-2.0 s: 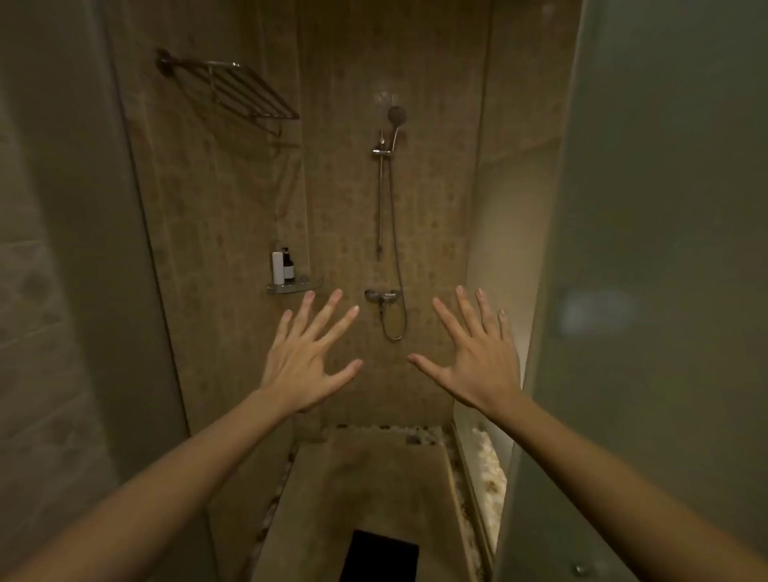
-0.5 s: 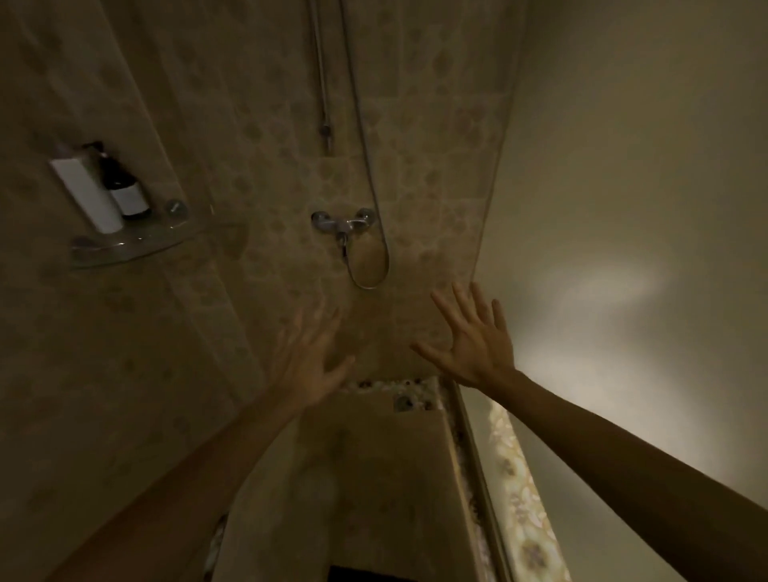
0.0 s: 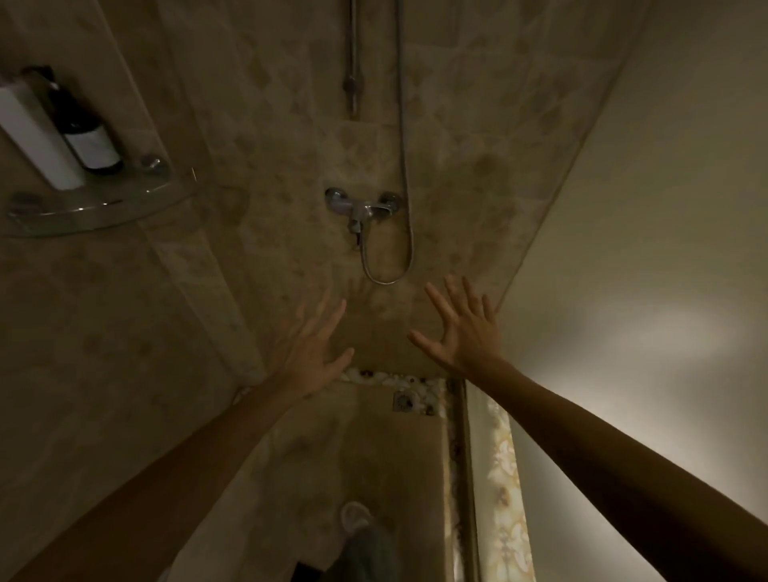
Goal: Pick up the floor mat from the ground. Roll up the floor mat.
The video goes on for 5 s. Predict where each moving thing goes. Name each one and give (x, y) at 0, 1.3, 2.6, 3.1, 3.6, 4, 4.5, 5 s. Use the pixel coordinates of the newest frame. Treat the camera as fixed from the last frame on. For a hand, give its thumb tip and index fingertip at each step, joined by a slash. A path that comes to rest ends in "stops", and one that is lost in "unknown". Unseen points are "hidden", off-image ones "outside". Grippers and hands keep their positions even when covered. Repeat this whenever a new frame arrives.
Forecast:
black rubber floor mat: (307, 572) (307, 572) (307, 572) (307, 572) outside outside outside outside
left hand: (353, 348)/(341, 299) (111, 506)/(32, 557) outside (355, 575)/outside outside outside outside outside
right hand: (410, 327)/(432, 280) (89, 447)/(24, 451) outside (313, 565)/outside (307, 579)/outside outside outside outside

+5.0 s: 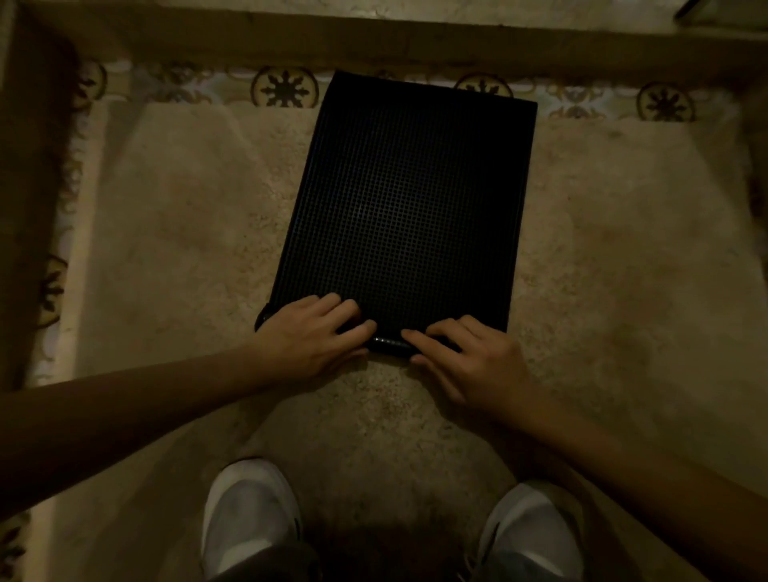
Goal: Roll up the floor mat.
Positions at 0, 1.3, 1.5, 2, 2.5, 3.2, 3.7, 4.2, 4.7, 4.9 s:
black rubber floor mat: (408, 210) (414, 205) (413, 204) (416, 197) (415, 192) (414, 189) (401, 183) (395, 184) (395, 175) (394, 174)
left hand: (366, 345)/(368, 318) (370, 334)/(378, 300) (368, 299)/(381, 286) (379, 292)/(396, 260) (393, 283)/(374, 253) (394, 282)/(382, 238) (408, 281)/(386, 239) (407, 262)/(383, 236) (400, 204)/(381, 206) (394, 199)/(374, 199)
right hand: (418, 353)/(414, 324) (425, 282)/(429, 283) (431, 276)/(439, 279) (406, 280)/(428, 279) (424, 248)/(439, 259) (419, 244)/(437, 250) (416, 229)/(430, 242) (423, 216)/(436, 232) (428, 199)/(445, 207) (424, 190)/(437, 195)

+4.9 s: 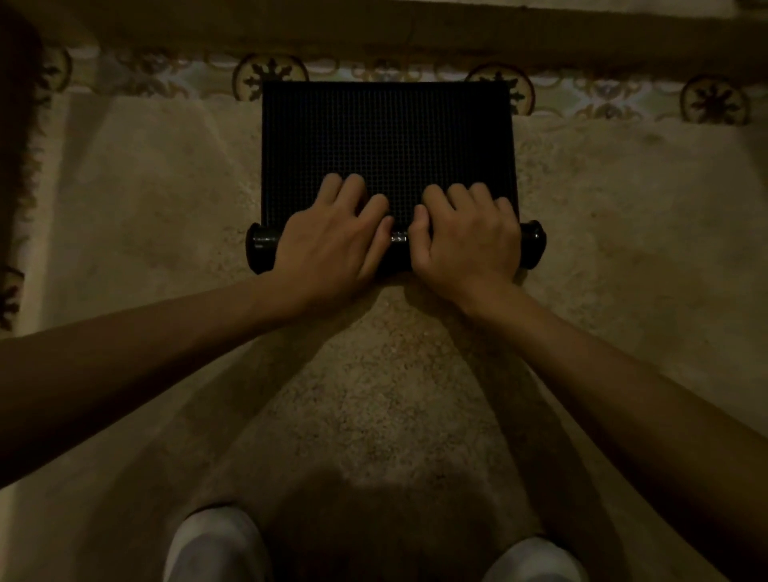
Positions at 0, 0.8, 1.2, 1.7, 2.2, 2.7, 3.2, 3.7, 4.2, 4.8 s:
black rubber floor mat: (391, 182) (389, 166) (393, 161) (395, 147) (395, 139) (396, 126) (392, 129) (393, 121) (394, 105) (392, 114)
left hand: (387, 218)/(365, 215) (398, 191)/(369, 185) (397, 173)/(367, 166) (394, 141)/(369, 148) (392, 127)/(366, 130) (396, 96)/(373, 95) (392, 91)/(366, 107) (386, 74)/(352, 76) (394, 135)/(361, 71) (381, 150)/(379, 80)
right hand: (424, 206)/(439, 210) (416, 177)/(433, 185) (417, 127)/(432, 170) (416, 114)/(434, 145) (418, 99)/(439, 122) (419, 71)/(436, 95) (419, 95)/(436, 111) (421, 93)/(440, 81) (412, 62)/(448, 73) (396, 136)/(433, 85)

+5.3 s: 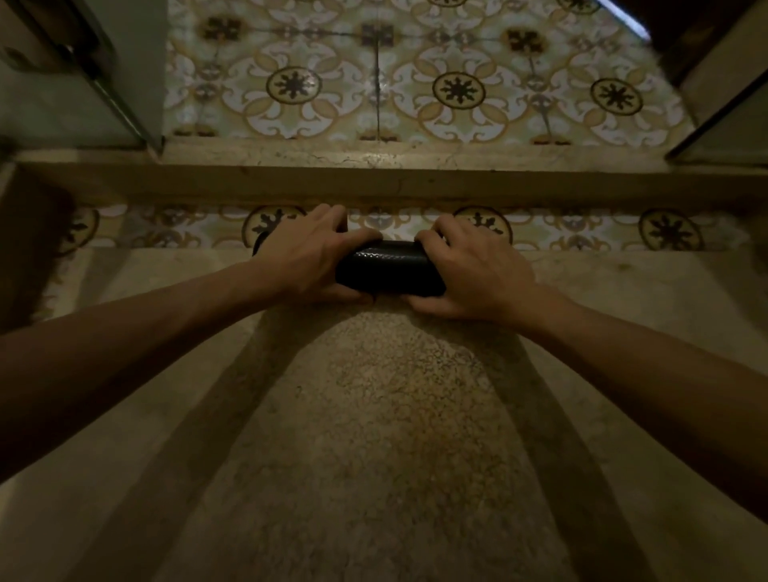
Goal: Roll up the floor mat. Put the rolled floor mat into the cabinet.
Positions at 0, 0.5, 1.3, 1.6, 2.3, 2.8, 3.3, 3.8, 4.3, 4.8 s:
black rubber floor mat: (385, 266) (396, 278) hidden hidden hidden hidden hidden outside outside outside
right hand: (411, 294)/(428, 242) (439, 321)/(444, 256) unknown

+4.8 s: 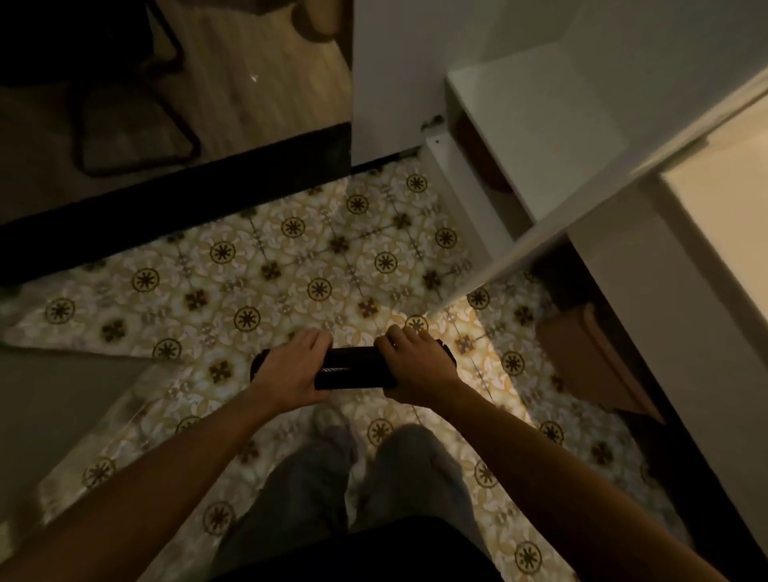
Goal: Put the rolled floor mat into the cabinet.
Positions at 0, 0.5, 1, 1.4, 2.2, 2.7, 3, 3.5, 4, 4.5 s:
black rubber floor mat: (354, 367) (390, 211) (415, 137) (420, 161) (447, 168) (451, 163) (455, 161) stops
left hand: (329, 402)/(322, 360) (372, 219)/(380, 187) (387, 138)/(410, 116) (400, 157)/(423, 144) (436, 165)/(454, 157) (438, 159)/(456, 151) (438, 160)/(458, 149) (444, 158)/(462, 147) (446, 146)/(460, 144) (446, 160)/(466, 143)
right hand: (385, 393)/(385, 347) (410, 239)/(418, 209) (416, 161)/(437, 146) (420, 182)/(435, 168) (445, 181)/(459, 168) (447, 173)/(460, 163) (454, 170)/(468, 162) (460, 179)/(471, 168) (475, 187)/(480, 166) (460, 177)/(478, 162)

